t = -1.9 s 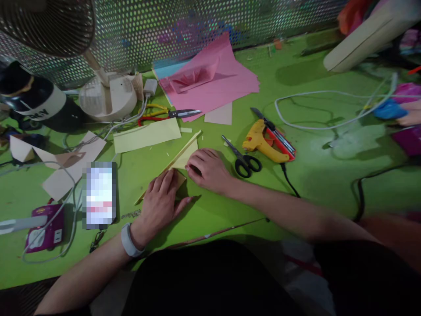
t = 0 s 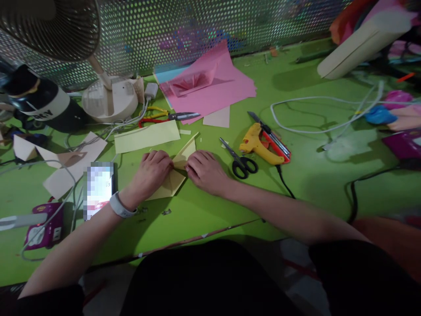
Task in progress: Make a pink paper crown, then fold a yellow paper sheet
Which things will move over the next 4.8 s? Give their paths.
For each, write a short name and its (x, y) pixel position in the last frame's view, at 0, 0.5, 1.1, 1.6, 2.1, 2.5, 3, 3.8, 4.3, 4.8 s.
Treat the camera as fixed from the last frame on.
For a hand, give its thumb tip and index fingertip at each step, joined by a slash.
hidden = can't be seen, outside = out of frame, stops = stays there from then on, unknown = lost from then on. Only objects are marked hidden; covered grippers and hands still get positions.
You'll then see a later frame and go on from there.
black-handled scissors: (238, 161) (238, 161) (238, 161) (238, 161) (238, 161) (233, 154) (239, 163) (220, 180) (232, 167) (229, 168)
left hand: (170, 165)/(171, 166) (185, 191)/(184, 177) (190, 197)/(182, 174) (193, 199)/(184, 173) (184, 193)/(180, 176) (184, 193)/(179, 176) (184, 195)/(179, 177) (184, 196)/(180, 178) (184, 197)/(180, 178) (181, 193)/(178, 179)
right hand: (187, 167)/(185, 168) (187, 167)/(186, 170) (187, 167)/(185, 170) (187, 167)/(186, 170) (186, 169)/(186, 172) (227, 159)/(225, 159) (243, 171)/(250, 170) (219, 187)/(227, 184) (233, 175)/(241, 173) (234, 168)/(234, 167)

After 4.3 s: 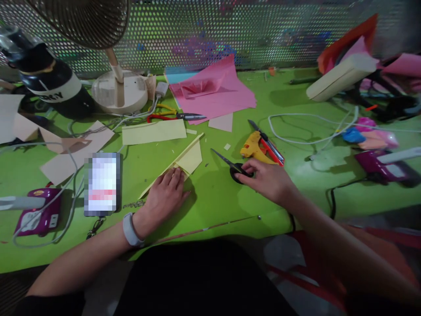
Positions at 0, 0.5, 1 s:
right hand: (235, 174)/(242, 173) (237, 166)/(236, 166) (194, 173)/(190, 168)

